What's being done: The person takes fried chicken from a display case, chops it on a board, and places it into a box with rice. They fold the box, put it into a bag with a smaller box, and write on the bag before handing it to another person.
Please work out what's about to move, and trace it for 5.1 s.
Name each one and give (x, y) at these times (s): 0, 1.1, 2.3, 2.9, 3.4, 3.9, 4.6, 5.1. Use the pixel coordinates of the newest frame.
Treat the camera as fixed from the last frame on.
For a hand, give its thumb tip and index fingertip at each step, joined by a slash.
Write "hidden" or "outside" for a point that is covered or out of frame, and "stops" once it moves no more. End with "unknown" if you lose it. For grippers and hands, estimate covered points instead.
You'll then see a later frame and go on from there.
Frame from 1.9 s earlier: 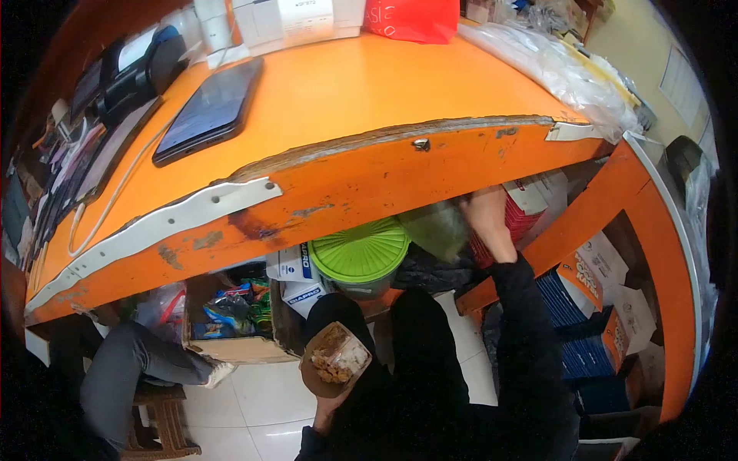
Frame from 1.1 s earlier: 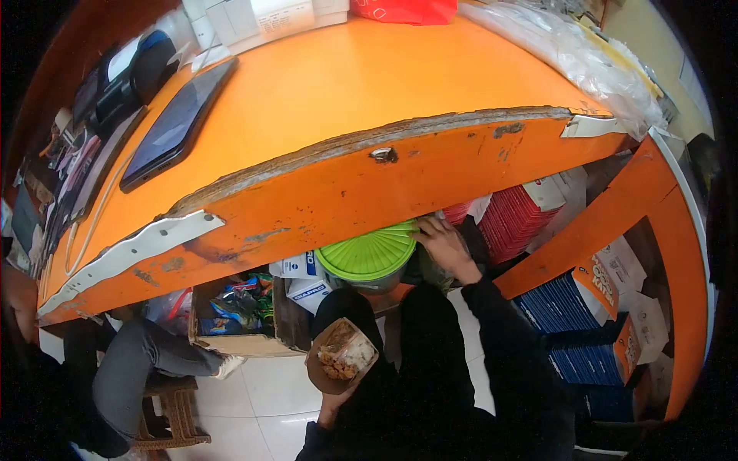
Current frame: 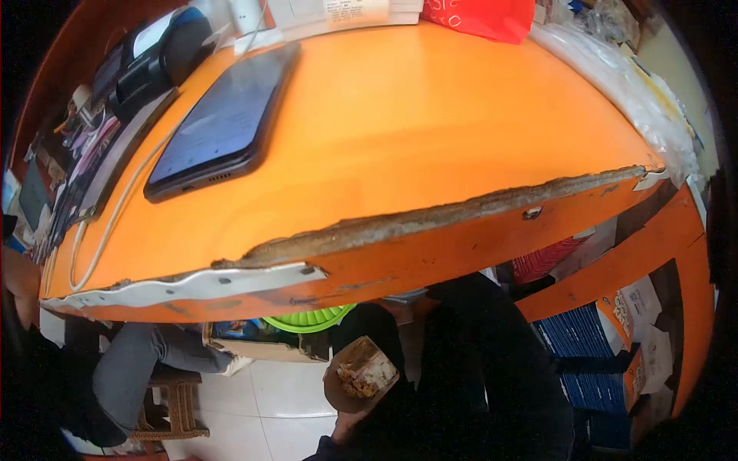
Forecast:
brown paper food box: hidden (351, 352) (373, 288) (350, 303) (323, 382) (335, 372) (357, 387) hidden
round green lid: (309, 317) (309, 317) (309, 317) (309, 317) (301, 315) (398, 272) (442, 266) (442, 266)
right hand: (426, 227)/(427, 215) (408, 257)/(406, 241) (454, 253)/(447, 243) (436, 237)/(431, 219) (348, 260)/(348, 245) (442, 230)/(447, 217) (376, 287)/(381, 270) outside

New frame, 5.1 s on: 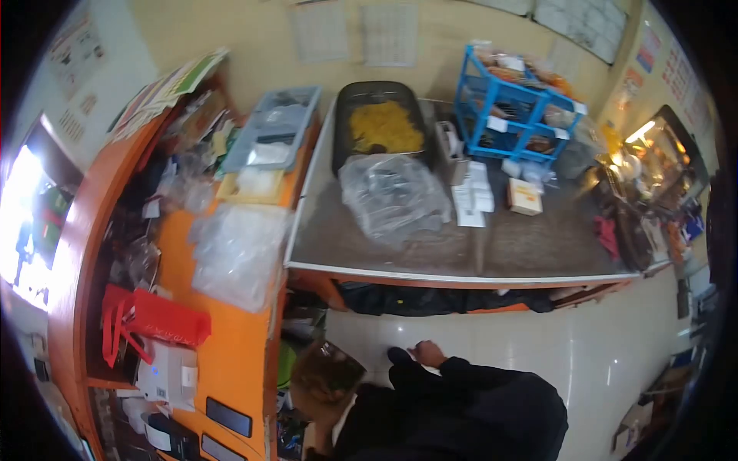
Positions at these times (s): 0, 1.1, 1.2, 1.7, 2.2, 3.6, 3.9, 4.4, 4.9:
brown paper food box: (326, 375) (490, 238) (492, 236) (492, 235) (492, 243) (491, 270) (487, 266) stops
left hand: (358, 380)/(319, 350) (497, 266)/(468, 226) (497, 266)/(469, 227) (496, 258)/(483, 228) (487, 246)/(490, 228) (490, 266)/(489, 257) (491, 257)/(486, 249) (494, 258)/(487, 250) (488, 259)/(481, 254)
right hand: (408, 350)/(418, 353) (506, 257)/(509, 230) (507, 255)/(518, 223) (505, 252)/(507, 227) (502, 240)/(507, 228) (500, 253)/(498, 253) (496, 251)/(495, 251) (496, 251)/(497, 253) (489, 249)/(487, 248)

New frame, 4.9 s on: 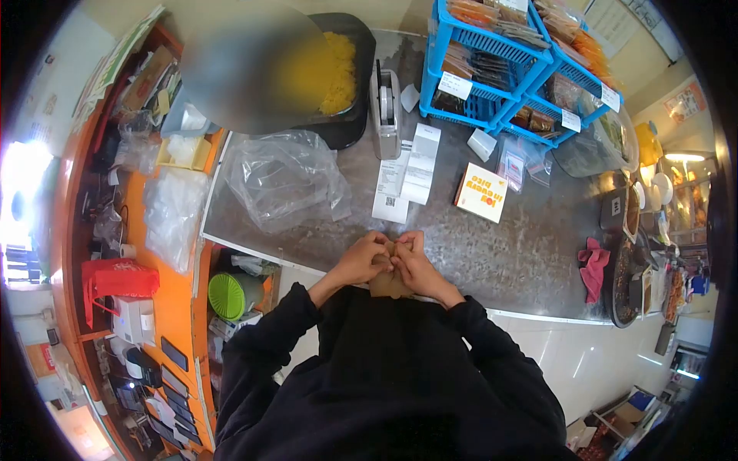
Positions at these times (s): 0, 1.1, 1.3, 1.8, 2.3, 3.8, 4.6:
brown paper food box: (391, 274) (391, 265) (365, 239) (338, 220) (340, 211) stops
long white receipt: (421, 164) (421, 164) (421, 164) (437, 167) (306, 239) (143, 267) (239, 250)
left hand: (391, 270)/(386, 259) (388, 263)/(382, 252) (359, 247)/(351, 238) (325, 240)/(304, 232) (284, 233)/(306, 229) (145, 259)/(146, 253) (265, 258)/(260, 240)
right hand: (394, 259)/(394, 254) (390, 239)/(393, 236) (389, 203)/(395, 192) (432, 190)/(436, 175) (321, 259)/(321, 215) (159, 267)/(150, 263) (351, 198)/(357, 188)

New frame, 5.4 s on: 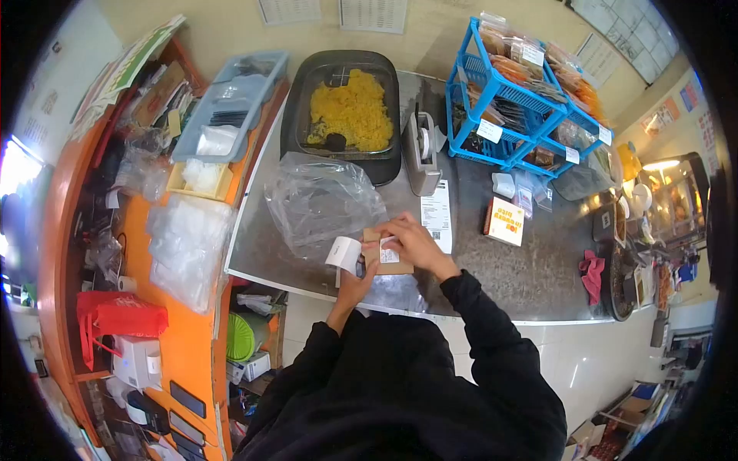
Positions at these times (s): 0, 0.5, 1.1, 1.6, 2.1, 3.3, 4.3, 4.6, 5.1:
brown paper food box: (389, 251) (386, 252) (373, 242) (315, 221) (327, 226) (350, 240) stops
long white receipt: (344, 255) (332, 260) (466, 211) stops
small white label sticker: (390, 250) (389, 245) (358, 231) (325, 217) (331, 224) (349, 232) stops
clear plastic bag: (324, 204) (324, 204) (324, 204) (328, 191) (300, 227) (308, 223) (320, 240) (308, 234) (308, 232)
dark plastic spoon: hidden hidden hidden hidden hidden hidden (253, 63) (253, 55) (245, 35)
left hand: (376, 265)/(367, 247) (354, 260)/(354, 243) (467, 207)/(452, 177) (303, 209)/(296, 188) (267, 240)/(256, 204) (322, 249)/(325, 227) (308, 260)/(299, 239) (297, 259)/(292, 236) (286, 255)/(288, 237)
right hand: (388, 245)/(381, 227) (386, 280)/(383, 251) (373, 269)/(372, 241) (329, 249)/(318, 192) (336, 250)/(327, 205) (295, 198)/(294, 170) (261, 63)/(264, 60) (261, 63)/(262, 56) (241, 59)/(247, 53)

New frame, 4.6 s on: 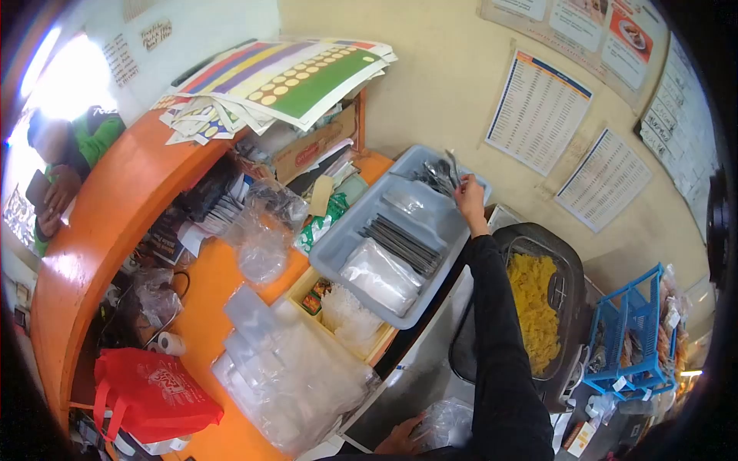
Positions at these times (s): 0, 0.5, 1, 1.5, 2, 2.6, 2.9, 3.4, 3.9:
clear plastic bag: (444, 425) (453, 434) (469, 436) (449, 451) stops
dark plastic spoon: (454, 168) (497, 168) hidden hidden hidden hidden hidden hidden hidden
red tote bag: (156, 392) (156, 392) (156, 392) (156, 392) (145, 396) (190, 441) (202, 436) (208, 432) (207, 428)
left hand: (419, 441)/(431, 427) (416, 441)/(433, 433) (441, 450)/(464, 432) outside (88, 434)/(77, 417) outside/(157, 440) outside (177, 448)/(183, 451) (187, 449)/(190, 453)
right hand: (460, 185)/(463, 176) (478, 199)/(485, 193) (476, 423)/(475, 416) outside (115, 416)/(104, 404) unknown

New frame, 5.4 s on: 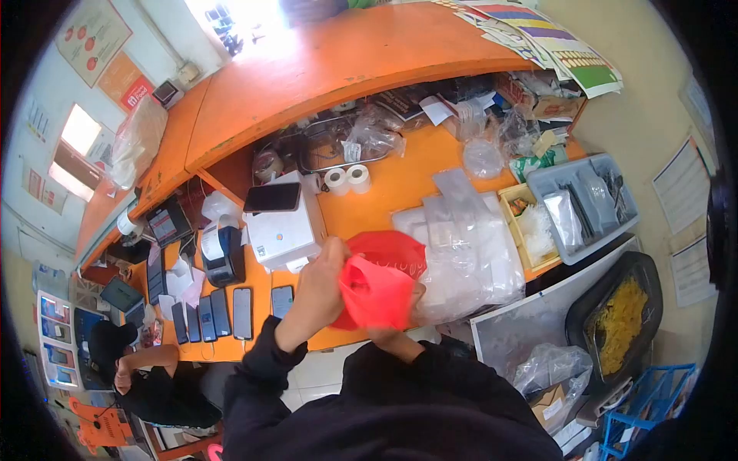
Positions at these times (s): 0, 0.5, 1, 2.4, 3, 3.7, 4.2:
red tote bag: (378, 280) (348, 283) (350, 286) (353, 276) (348, 273) (366, 283) (364, 284)
thin white cable tie: hidden (360, 270) (347, 262) (358, 257) (351, 258) (346, 280) (348, 247)
left hand: (359, 275)/(352, 259) (348, 252)/(340, 253) (343, 281)/(339, 263) (348, 272)/(348, 253) (348, 269)/(352, 255) (305, 260)/(310, 259) (346, 296)/(343, 278)
right hand: (381, 295)/(385, 279) (360, 272)/(359, 270) (358, 260)/(359, 251) (366, 277)/(386, 242) (360, 278)/(354, 247) (409, 287)/(374, 269) (373, 286)/(354, 254)

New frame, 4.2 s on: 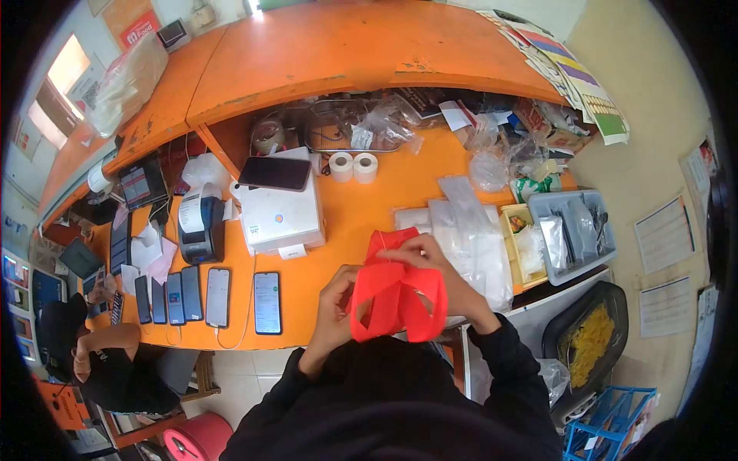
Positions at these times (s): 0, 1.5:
red tote bag: (397, 288) outside
left hand: (376, 299)/(374, 280) (347, 48)/(336, 42)
right hand: (403, 290)/(392, 254) outside

